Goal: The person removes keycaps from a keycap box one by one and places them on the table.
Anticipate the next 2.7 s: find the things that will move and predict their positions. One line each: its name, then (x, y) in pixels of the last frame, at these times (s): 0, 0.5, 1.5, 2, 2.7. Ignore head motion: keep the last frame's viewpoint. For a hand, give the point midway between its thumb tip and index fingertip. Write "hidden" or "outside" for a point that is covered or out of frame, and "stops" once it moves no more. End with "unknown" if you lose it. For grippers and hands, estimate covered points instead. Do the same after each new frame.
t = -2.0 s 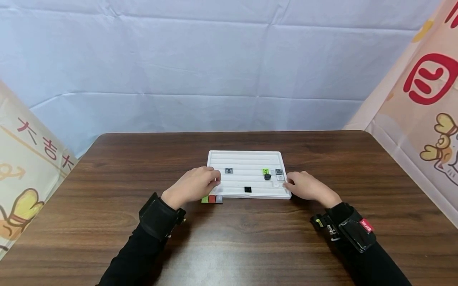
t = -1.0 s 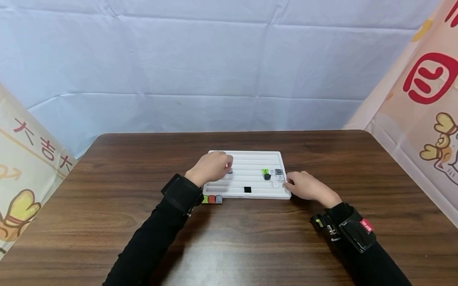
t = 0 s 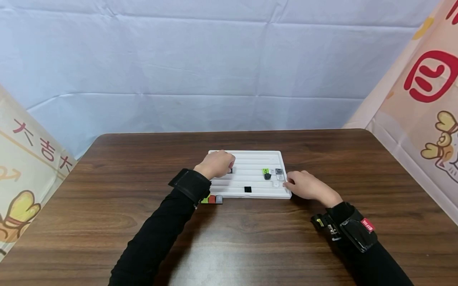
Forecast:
left hand: (235, 171) (234, 169) (236, 170) (234, 175) (228, 181)

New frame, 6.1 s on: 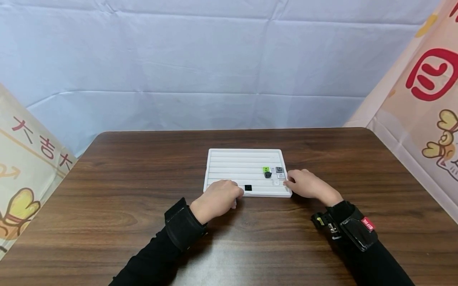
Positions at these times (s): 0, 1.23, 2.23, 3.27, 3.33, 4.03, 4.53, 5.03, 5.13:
left hand: (242, 203) (238, 197) (236, 197) (229, 187) (227, 187) (225, 185) (238, 186) (250, 185) (252, 185)

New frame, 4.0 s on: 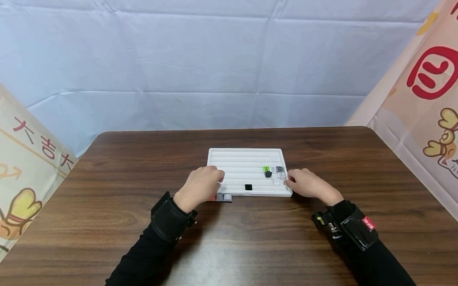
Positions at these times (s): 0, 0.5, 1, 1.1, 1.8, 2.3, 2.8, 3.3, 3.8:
left hand: (225, 185) (238, 185) (250, 185) (253, 185) (254, 183) (253, 182) (251, 184) (244, 183) (238, 186)

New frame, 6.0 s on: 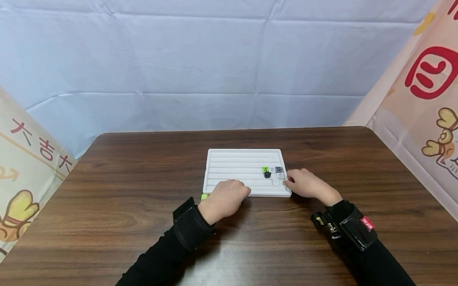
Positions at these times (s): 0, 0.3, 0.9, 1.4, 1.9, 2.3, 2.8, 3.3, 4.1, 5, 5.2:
left hand: (246, 197) (247, 199) (247, 199) (244, 198) (244, 198) (236, 190) (232, 189) (250, 184) (275, 172) (274, 172) (269, 174)

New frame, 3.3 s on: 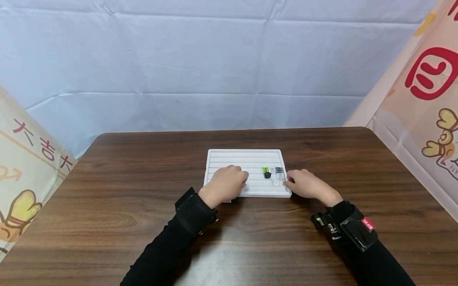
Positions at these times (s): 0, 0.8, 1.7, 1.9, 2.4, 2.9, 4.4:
black keycap: (268, 175) hidden hidden hidden (251, 179) (242, 186) hidden
left hand: (250, 184) (275, 172) (274, 173) (270, 175) (259, 180) (251, 187) (253, 204)

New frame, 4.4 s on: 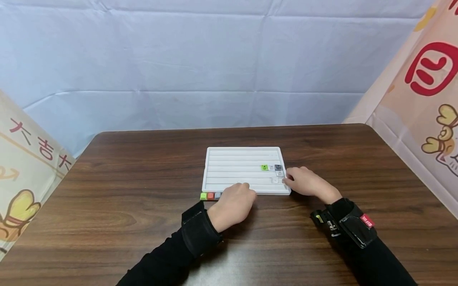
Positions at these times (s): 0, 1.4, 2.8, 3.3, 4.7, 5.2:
left hand: (252, 202) (252, 195) (249, 197) (247, 197) (211, 181) (210, 181)

